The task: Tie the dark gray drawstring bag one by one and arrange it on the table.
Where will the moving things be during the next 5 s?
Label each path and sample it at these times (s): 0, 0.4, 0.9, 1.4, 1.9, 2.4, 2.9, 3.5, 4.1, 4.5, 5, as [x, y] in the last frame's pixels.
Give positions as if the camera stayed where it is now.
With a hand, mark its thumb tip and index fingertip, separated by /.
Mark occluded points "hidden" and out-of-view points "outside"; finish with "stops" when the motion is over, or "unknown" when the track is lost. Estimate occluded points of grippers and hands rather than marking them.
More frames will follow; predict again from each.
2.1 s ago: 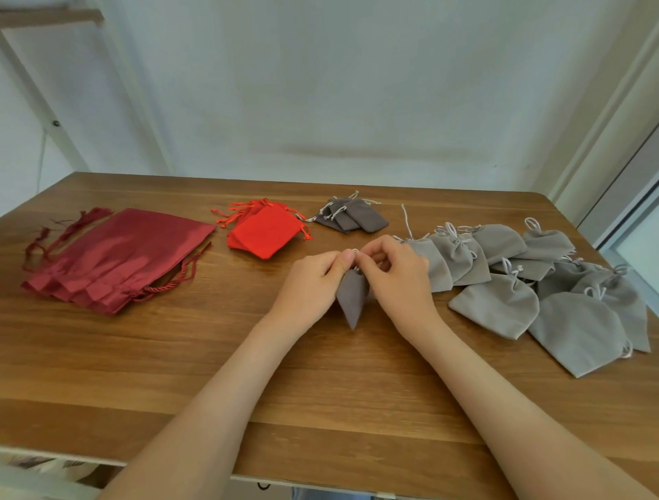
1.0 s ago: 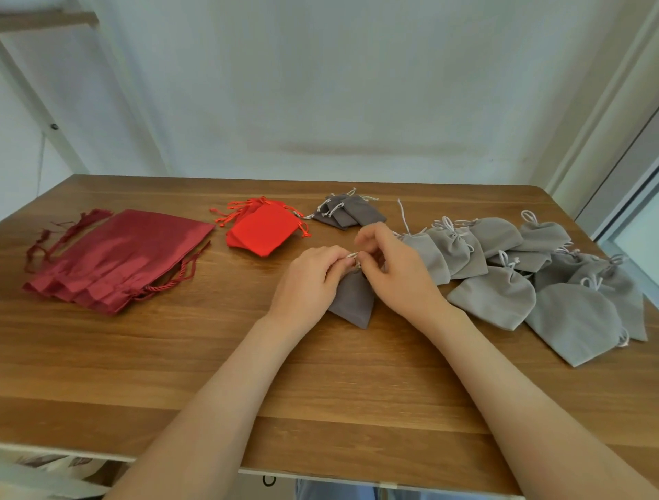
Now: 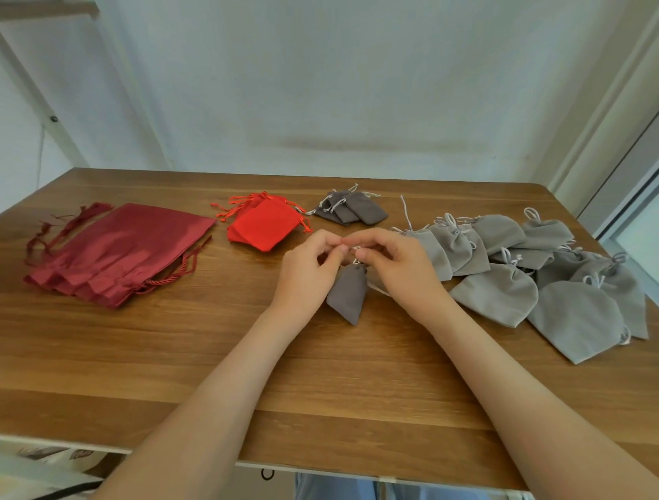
dark gray drawstring bag: [348, 293] [369, 290] [373, 297] [373, 287] [342, 272] [336, 286] [357, 277] [351, 281] [351, 284] stops
left hand: [344, 246]/[348, 245] [358, 257]/[365, 266] [365, 268]/[358, 273] [366, 254]/[372, 252] [344, 231]/[356, 232] [341, 237]/[350, 233] [339, 235]/[346, 235] [338, 238]/[347, 240] [344, 238]/[351, 241] [345, 239]/[350, 232] [348, 242]/[356, 242]
right hand: [357, 250]/[341, 239] [357, 250]/[360, 256] [353, 247]/[360, 256] [361, 232]/[351, 244] [348, 250]/[341, 253] [358, 247]/[361, 263] [356, 240]/[350, 237] [348, 248]/[346, 239] [353, 244]/[361, 225] [354, 244]/[349, 238] [356, 247]/[349, 245]

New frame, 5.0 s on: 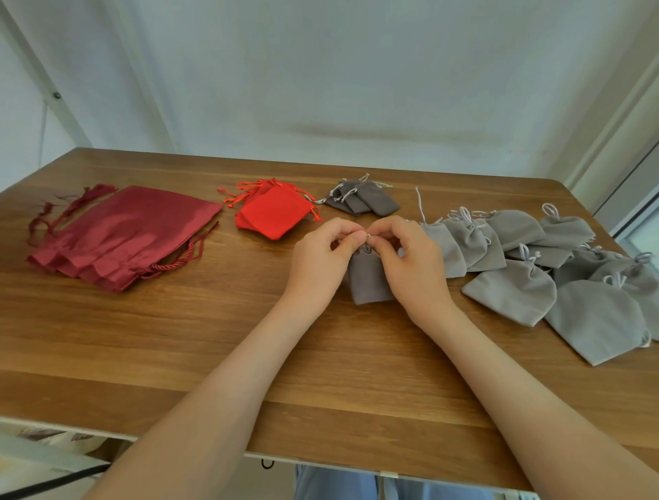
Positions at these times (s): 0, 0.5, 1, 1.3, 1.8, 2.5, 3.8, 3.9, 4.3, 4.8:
dark gray drawstring bag: [369, 277] [361, 273] [363, 276] [368, 278] [382, 281] [377, 292] [367, 284] [375, 280] [387, 268] [366, 290]
left hand: [361, 232]/[369, 232] [353, 224]/[364, 225] [360, 230]/[367, 233] [362, 232]/[368, 236] [371, 237]/[381, 243] [358, 256]/[362, 243] [360, 241]/[363, 221] [365, 240]/[365, 226] [349, 223]/[356, 227] [354, 219]/[354, 213]
right hand: [369, 238]/[363, 236] [365, 243]/[358, 241] [361, 244]/[353, 243] [361, 243]/[356, 245] [368, 246]/[355, 255] [369, 245]/[368, 252] [363, 245]/[357, 245] [370, 234]/[358, 245] [376, 228]/[374, 232] [361, 244]/[349, 253]

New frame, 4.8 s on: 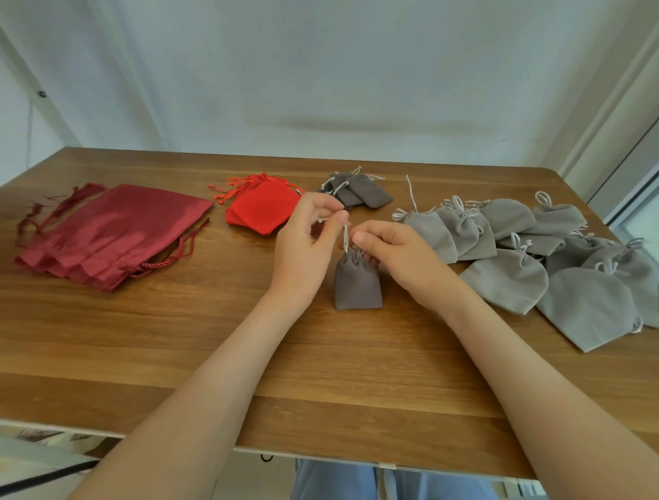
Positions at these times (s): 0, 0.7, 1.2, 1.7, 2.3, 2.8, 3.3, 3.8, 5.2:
dark gray drawstring bag: [357, 282] [355, 268] [356, 271] [356, 282] [351, 273] [361, 262] [349, 263] [363, 259] [376, 281]
left hand: [343, 212]/[343, 205] [351, 226]/[360, 230] [358, 228]/[360, 245] [354, 241]/[355, 251] [353, 227]/[351, 228] [340, 223]/[351, 229] [343, 216]/[354, 227] [342, 228]/[354, 243] [351, 240]/[349, 253]
right hand: [352, 237]/[339, 246] [360, 222]/[359, 226] [364, 223]/[349, 213] [356, 236]/[357, 241] [357, 225]/[344, 225] [373, 224]/[362, 217] [374, 222]/[369, 237] [357, 227]/[351, 226] [357, 235]/[353, 238]

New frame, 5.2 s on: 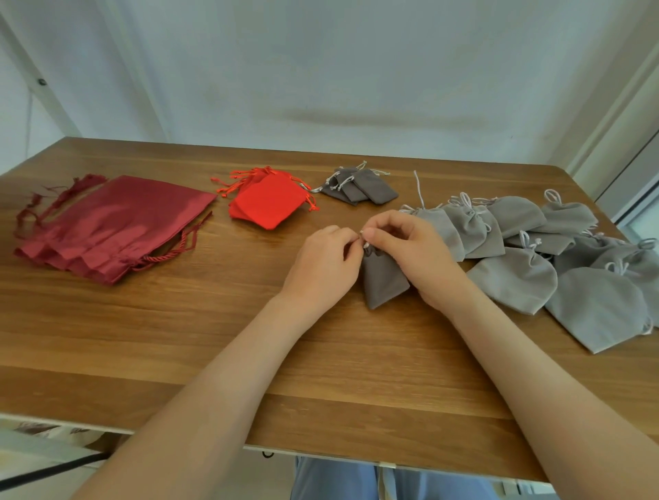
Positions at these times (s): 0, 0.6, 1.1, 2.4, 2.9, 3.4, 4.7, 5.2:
dark gray drawstring bag: [382, 278] [356, 285] [369, 269] [372, 280] [365, 273] [375, 267] [388, 270] [388, 282]
left hand: [357, 236]/[355, 250] [353, 232]/[359, 241] [355, 223]/[356, 234] [360, 230]/[366, 243] [355, 221]/[355, 246] [357, 221]/[371, 224] [367, 219]/[383, 225] [373, 249]/[376, 244]
right hand: [363, 231]/[359, 234] [362, 240]/[363, 238] [388, 234]/[384, 239] [366, 238]/[369, 208] [363, 233]/[359, 229] [367, 228]/[364, 222] [372, 226]/[404, 207] [381, 237]/[392, 221]

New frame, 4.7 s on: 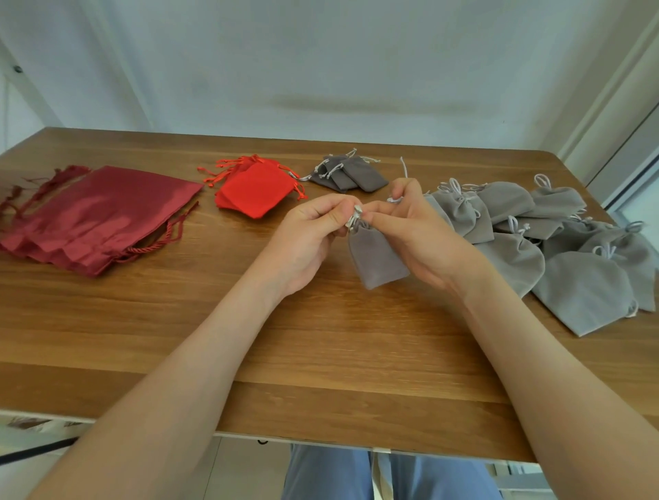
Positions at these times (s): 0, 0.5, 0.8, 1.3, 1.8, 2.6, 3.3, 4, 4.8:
dark gray drawstring bag: [376, 258] [377, 270] [370, 273] [357, 265] [355, 258] [354, 248] [361, 254] [465, 238] [471, 231]
left hand: [354, 206]/[370, 211] [361, 237]/[364, 232] [355, 236]/[355, 224] [344, 233]/[341, 238] [345, 222]/[348, 225] [339, 207]/[323, 212] [337, 227]/[340, 234] [440, 203]/[434, 217] [344, 151]/[352, 150]
right hand: [359, 213]/[391, 194] [370, 224]/[379, 208] [366, 227]/[368, 211] [359, 225]/[367, 210] [356, 216]/[341, 217] [355, 210]/[349, 219] [380, 223]/[368, 225] [469, 202]/[461, 203] [404, 149]/[397, 141]

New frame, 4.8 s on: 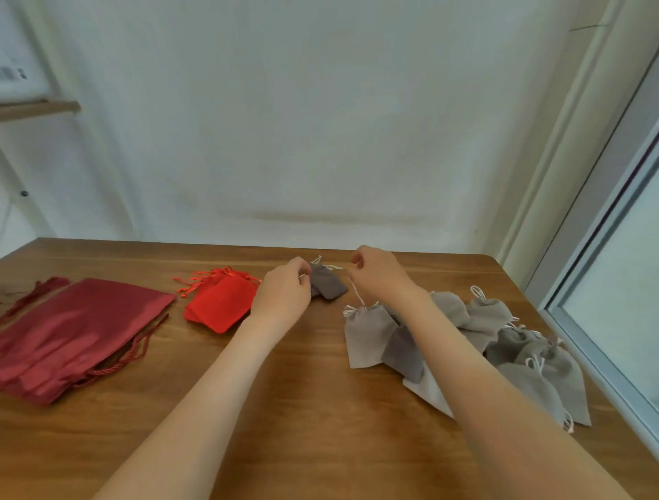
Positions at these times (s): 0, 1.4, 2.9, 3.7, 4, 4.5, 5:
dark gray drawstring bag: [328, 282] [324, 365] [319, 364] [321, 386] [334, 383] [335, 380] [329, 382]
left hand: [303, 270]/[312, 267] [299, 341]/[317, 339] [295, 332]/[292, 340] [310, 336]/[312, 341] [315, 336]/[322, 343] [316, 338]/[325, 339] [311, 328]/[329, 346]
right hand: [356, 266]/[351, 257] [334, 329]/[316, 325] [336, 330]/[327, 323] [319, 338]/[315, 339] [321, 339]/[312, 333] [325, 337]/[315, 337] [323, 334]/[330, 347]

